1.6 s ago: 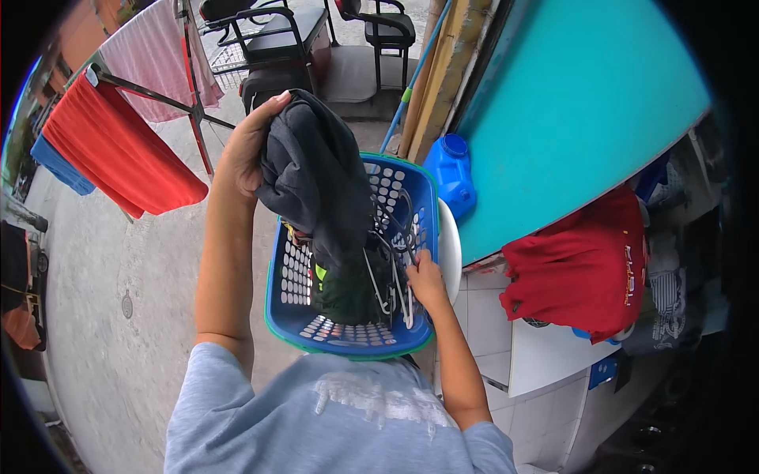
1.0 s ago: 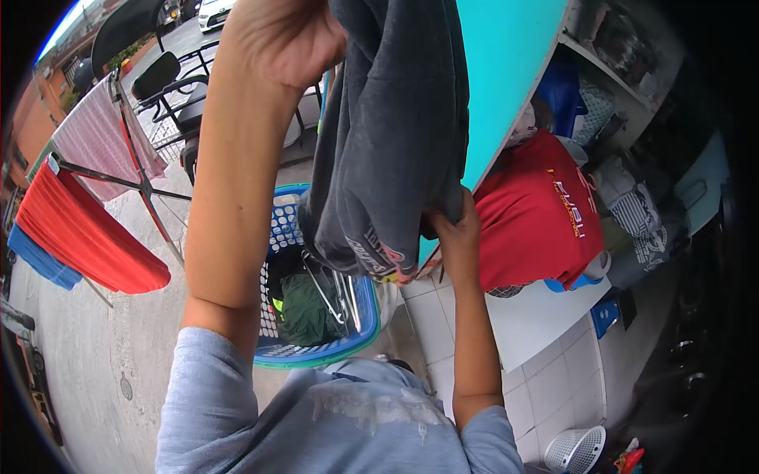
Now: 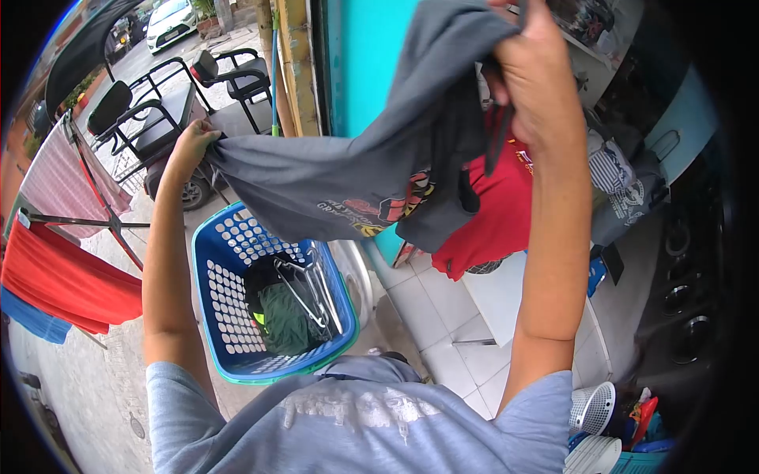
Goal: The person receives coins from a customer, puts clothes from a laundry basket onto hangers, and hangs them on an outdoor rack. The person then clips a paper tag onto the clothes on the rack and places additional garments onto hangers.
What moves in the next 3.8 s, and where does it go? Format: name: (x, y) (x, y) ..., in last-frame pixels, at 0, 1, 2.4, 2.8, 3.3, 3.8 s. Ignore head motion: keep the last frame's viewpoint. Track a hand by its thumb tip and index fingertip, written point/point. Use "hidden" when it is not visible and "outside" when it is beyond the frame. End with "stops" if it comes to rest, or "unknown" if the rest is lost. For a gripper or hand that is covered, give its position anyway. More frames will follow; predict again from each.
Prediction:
dark gray printed T-shirt: (374, 172) (333, 241) (462, 198) (537, 192) (447, 241) (439, 246)
gray plastic hanger: (503, 113) (431, 233) (587, 194) (677, 195) (518, 213) (483, 216)
left hand: (219, 131)/(213, 132) (330, 250)/(330, 245) (514, 151)/(526, 134) (634, 112)/(639, 96) (451, 174)/(458, 160) (412, 202)/(423, 188)
right hand: outside (470, 247)/(469, 247) (472, 230)/(486, 216) (578, 235)/(584, 224) (536, 273)/(538, 255) (529, 247)/(524, 229)

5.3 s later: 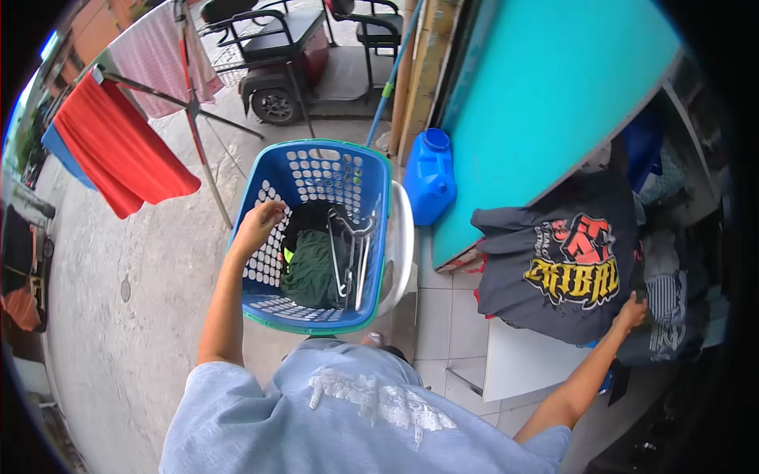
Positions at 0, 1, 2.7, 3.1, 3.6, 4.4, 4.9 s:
dark gray printed T-shirt: (563, 258) (579, 265) stops
dark green T-shirt: (315, 269) (313, 261) hidden (511, 266) (475, 316) (465, 279) (489, 317)
black plastic hanger: (359, 261) (350, 262) hidden (652, 281) (581, 350) (459, 326) (510, 341)
left hand: (279, 217)/(282, 208) (301, 279)/(300, 277) unknown
right hand: (636, 293)/(642, 299) (350, 259)/(360, 255) unknown

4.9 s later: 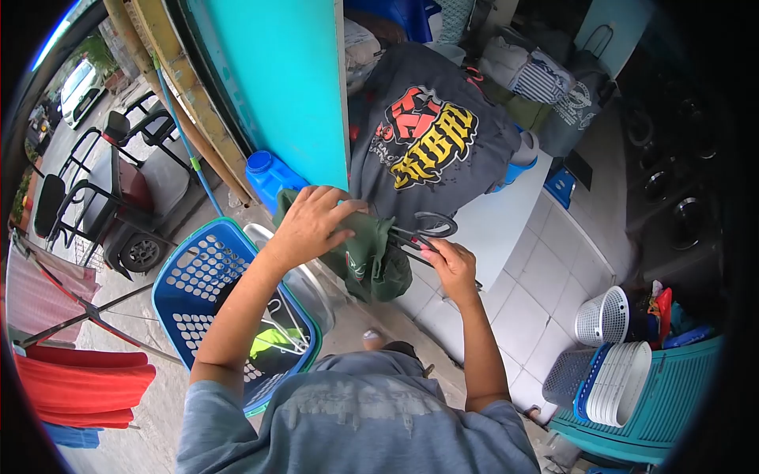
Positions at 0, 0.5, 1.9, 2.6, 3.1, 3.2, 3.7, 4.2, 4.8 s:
dark green T-shirt: (365, 251) (356, 247) (374, 247) (397, 282) (392, 272) (391, 270) (391, 284) (633, 267) (476, 285)
black plastic hanger: (421, 244) (445, 217) (390, 187) (394, 231) (388, 214) (398, 219) (427, 269) (473, 254) (549, 227)
left hand: (350, 226)/(362, 205) (351, 210)/(350, 190) (313, 211)/(309, 193) (311, 225)/(317, 207) (311, 229)/(314, 210) (321, 232)/(325, 213) (363, 253)/(367, 242) (518, 291)/(524, 286) (422, 213)/(435, 184)
right hand: (420, 254)/(426, 242) (390, 262)/(403, 244) (460, 240)/(475, 219) (481, 275)/(474, 281) (491, 260)/(498, 240) (480, 265)/(487, 239) (488, 305)/(489, 298) (621, 353)/(615, 341) (586, 279)/(595, 279)

